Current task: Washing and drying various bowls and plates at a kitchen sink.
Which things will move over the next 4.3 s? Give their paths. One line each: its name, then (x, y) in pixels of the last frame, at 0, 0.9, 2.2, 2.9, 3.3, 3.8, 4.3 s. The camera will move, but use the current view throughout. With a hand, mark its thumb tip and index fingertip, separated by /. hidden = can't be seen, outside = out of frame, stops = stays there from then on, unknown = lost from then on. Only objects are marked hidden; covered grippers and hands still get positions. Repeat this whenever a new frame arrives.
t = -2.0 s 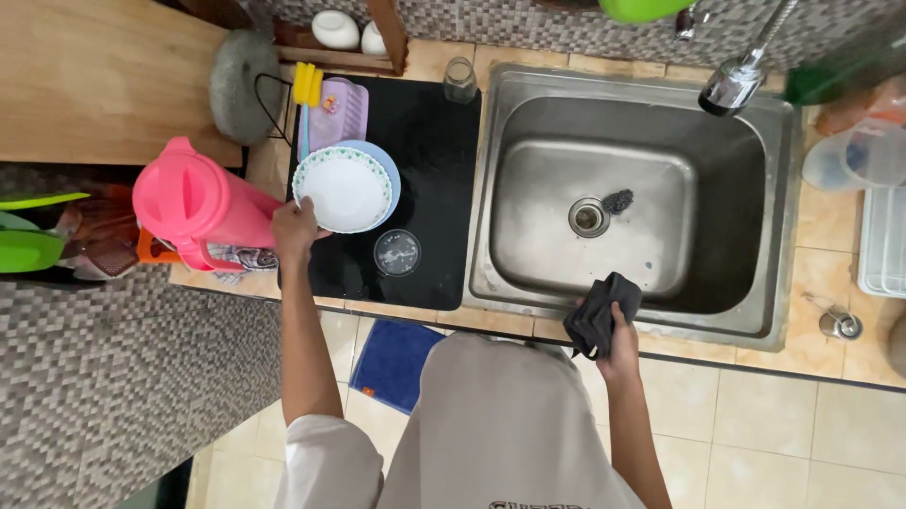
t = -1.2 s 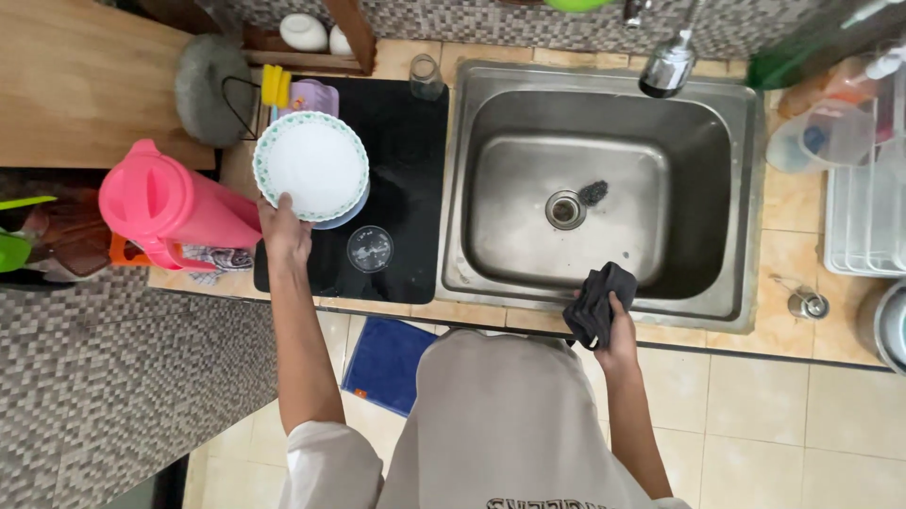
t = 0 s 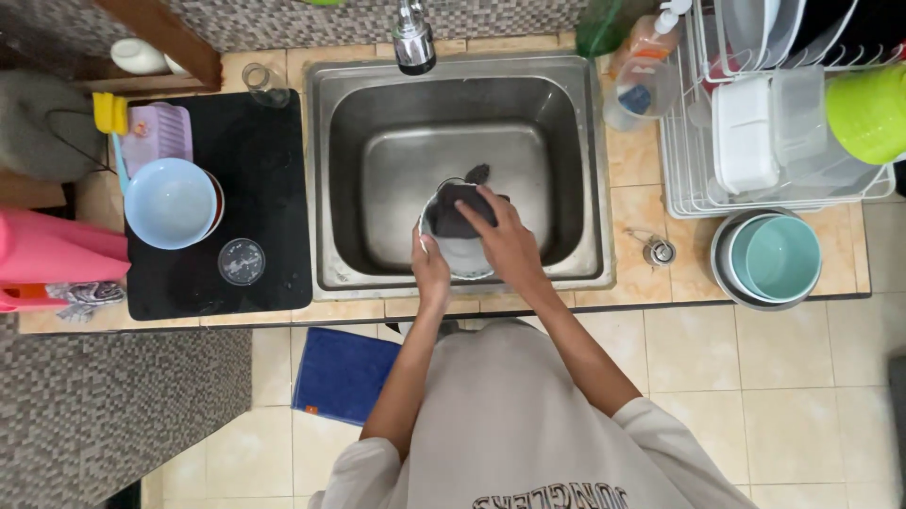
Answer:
white bowl with green patterned rim: (462, 235) (452, 245) (447, 262) (445, 262) (448, 264) (450, 265) (446, 255)
dark grey cloth: (459, 211) (438, 232) (442, 235) (453, 274) (486, 187) (501, 302) (499, 299)
left hand: (426, 232)/(428, 216) (411, 246)/(412, 226) (407, 255)/(411, 240) (405, 257)/(408, 238) (398, 261)/(404, 245) (402, 259)/(406, 247) (399, 246)/(404, 238)
right hand: (489, 236)/(460, 203) (441, 222)/(450, 229) (457, 253)/(453, 230) (457, 286)/(472, 277) (492, 203)/(495, 175) (489, 239)/(480, 258) (494, 247)/(490, 264)

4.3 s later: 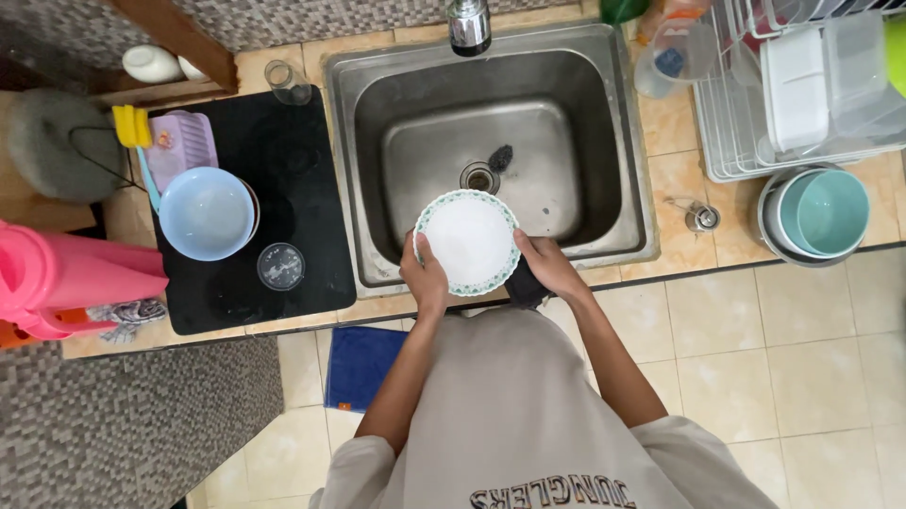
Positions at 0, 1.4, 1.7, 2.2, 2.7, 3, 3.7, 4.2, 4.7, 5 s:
white bowl with green patterned rim: (467, 242) (503, 242) (506, 238) (494, 248) (492, 238) (488, 230) (471, 237) (452, 241) (438, 244) (433, 250)
dark grey cloth: (524, 283) (521, 267) (539, 276) (550, 247) (529, 189) (540, 223) (469, 249) (483, 220) (433, 197) (449, 258)
left hand: (419, 236)/(423, 227) (485, 259)/(504, 241) (516, 298)/(511, 251) (443, 241)/(474, 228) (450, 231)/(482, 218) (462, 237)/(482, 226) (428, 228)/(461, 222) (400, 241)/(429, 223) (395, 237)/(426, 227) (387, 242)/(416, 231)
right hand: (516, 231)/(511, 247) (555, 208)/(500, 219) (548, 223)/(517, 221) (547, 224)/(533, 226) (531, 201)/(529, 196) (525, 232)/(530, 244) (470, 280)/(451, 250) (485, 247)/(480, 215) (439, 197)/(443, 179) (453, 280)/(420, 265)

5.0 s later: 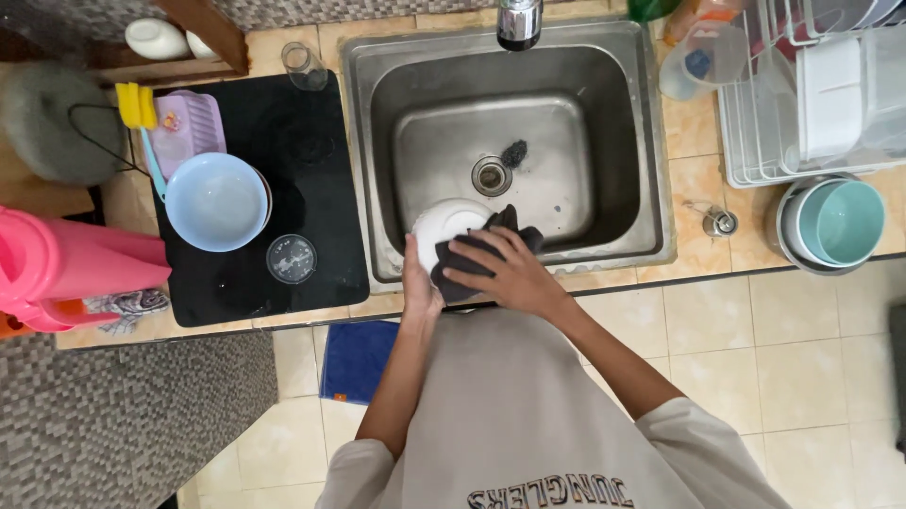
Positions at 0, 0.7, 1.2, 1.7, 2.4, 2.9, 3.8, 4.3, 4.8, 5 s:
white bowl with green patterned rim: (454, 246) (470, 240) (469, 239) (435, 223) (452, 237) (439, 236) (488, 240) (481, 250) (472, 250) (466, 248)
dark grey cloth: (478, 257) (508, 228) (525, 210) (505, 242) (472, 272) (483, 245) (527, 289) (512, 217) (484, 276) (535, 245)
left hand: (408, 236)/(437, 225) (421, 233)/(451, 217) (424, 236)/(445, 219) (417, 222)/(433, 221) (401, 228)/(426, 218) (424, 233)/(441, 247) (486, 261)/(433, 196) (444, 244)/(452, 235) (429, 248)/(440, 238) (424, 247)/(433, 236)
right hand: (480, 280)/(449, 264) (515, 251)/(502, 223) (520, 215)/(526, 219) (524, 206)/(505, 227) (499, 291)/(464, 274) (477, 216)/(483, 234) (517, 241)/(502, 237) (513, 238)/(518, 205) (487, 254)/(474, 254) (555, 252)/(541, 233)

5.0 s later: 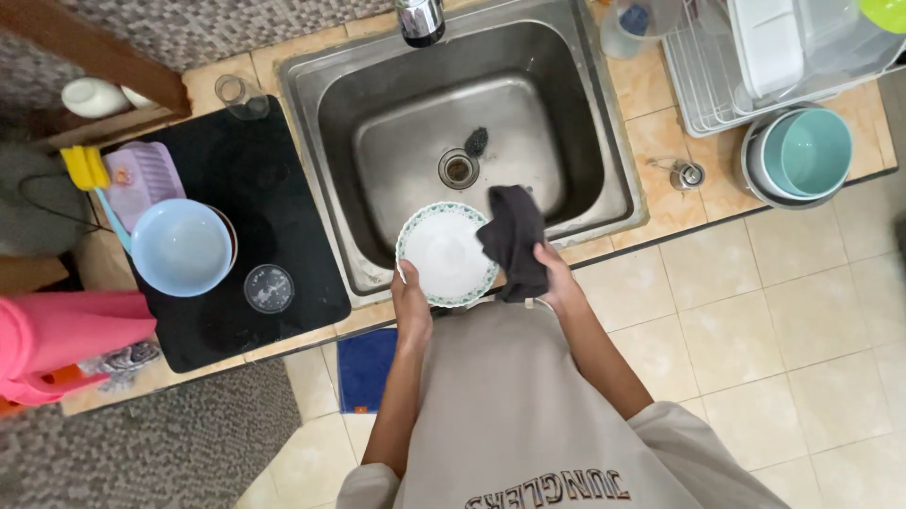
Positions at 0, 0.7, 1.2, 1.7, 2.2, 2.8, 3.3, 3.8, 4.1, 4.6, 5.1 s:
white bowl with green patterned rim: (447, 254) (599, 287) (767, 316) (882, 245) outside outside (898, 223) (904, 226) (893, 226) (904, 224) outside
dark grey cloth: (515, 240) (645, 326) (788, 385) (888, 331) outside outside outside outside outside outside outside
stack of teal, white and metal bowls: (800, 156) (800, 156) (800, 156) (800, 156) (800, 156) (800, 156) (819, 238) (826, 240) (820, 239) (824, 236) (835, 243)
left hand: (404, 260)/(414, 248) (572, 258)/(563, 250) (761, 275)/(746, 267) (874, 206)/(858, 191) (891, 181)/(880, 173) (891, 199)/(882, 184) (871, 229)/(834, 206) (886, 237)/(856, 211) (861, 232)/(829, 214) (887, 231)/(854, 214) (889, 240)/(853, 223)
right hand: (536, 244)/(520, 228) (668, 316)/(640, 307) (833, 380)/(810, 366) outside outside outside outside outside outside/(904, 215) outside/(902, 212) outside

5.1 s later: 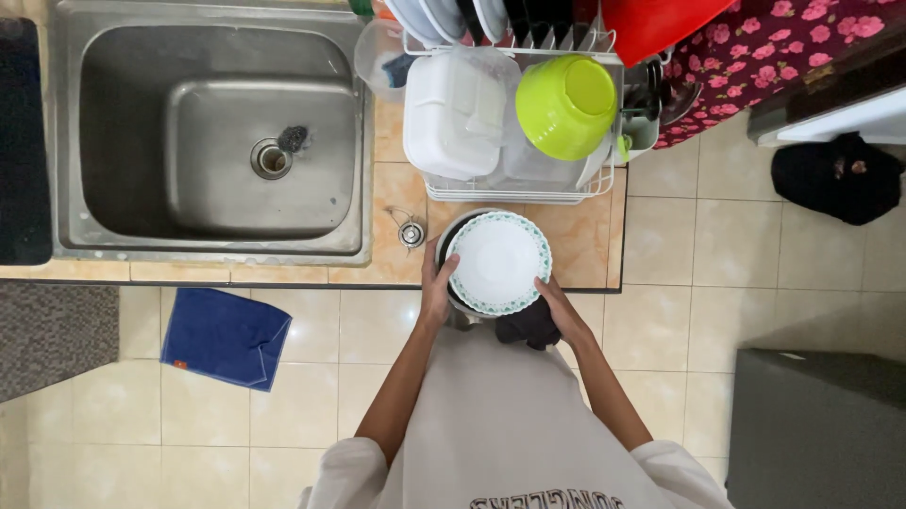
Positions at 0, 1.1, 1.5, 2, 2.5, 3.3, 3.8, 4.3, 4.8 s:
white bowl with green patterned rim: (500, 263) (342, 360) (290, 502) outside outside outside outside outside outside
dark grey cloth: (528, 324) (436, 350) (374, 437) outside outside outside outside stops
stack of teal, white and metal bowls: (487, 263) (345, 354) (301, 486) outside outside outside outside outside outside
left hand: (457, 256)/(449, 235) (310, 406)/(291, 388) outside outside outside outside outside outside outside
right hand: (535, 277)/(537, 261) (391, 323)/(381, 302) (316, 441)/(312, 417) outside outside outside outside outside outside

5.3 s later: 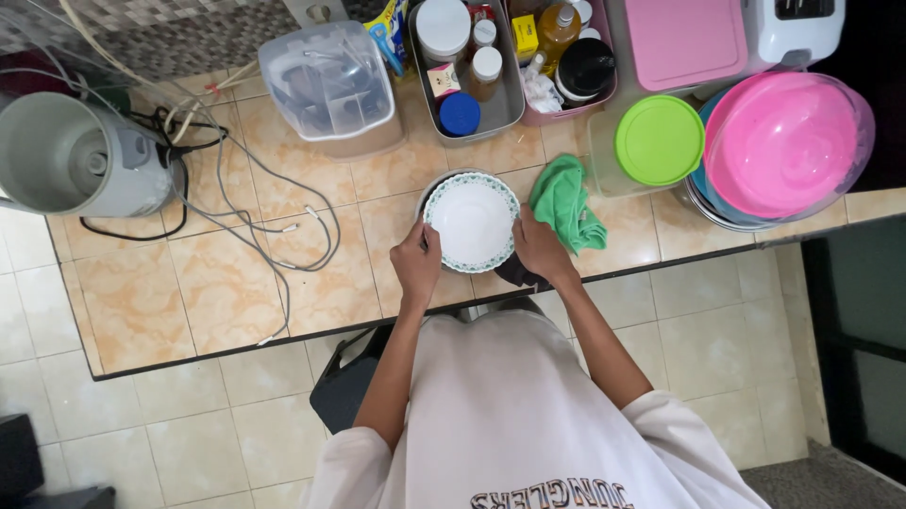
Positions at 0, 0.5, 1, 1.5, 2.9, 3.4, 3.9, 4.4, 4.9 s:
white bowl with green patterned rim: (471, 222) (484, 201) (508, 189) (508, 189) hidden hidden hidden hidden hidden
dark grey cloth: (520, 271) (511, 273) (560, 326) (691, 493) outside outside outside outside outside
stack of teal, white and metal bowls: (467, 221) (478, 201) (499, 193) (499, 193) hidden hidden hidden hidden hidden
left hand: (428, 225)/(424, 210) (443, 236)/(433, 224) (512, 296)/(519, 304) (692, 482)/(690, 471) outside outside outside outside outside
right hand: (515, 222)/(521, 216) (525, 233)/(516, 225) (580, 297)/(575, 286) (720, 506)/(736, 490) outside outside outside outside outside

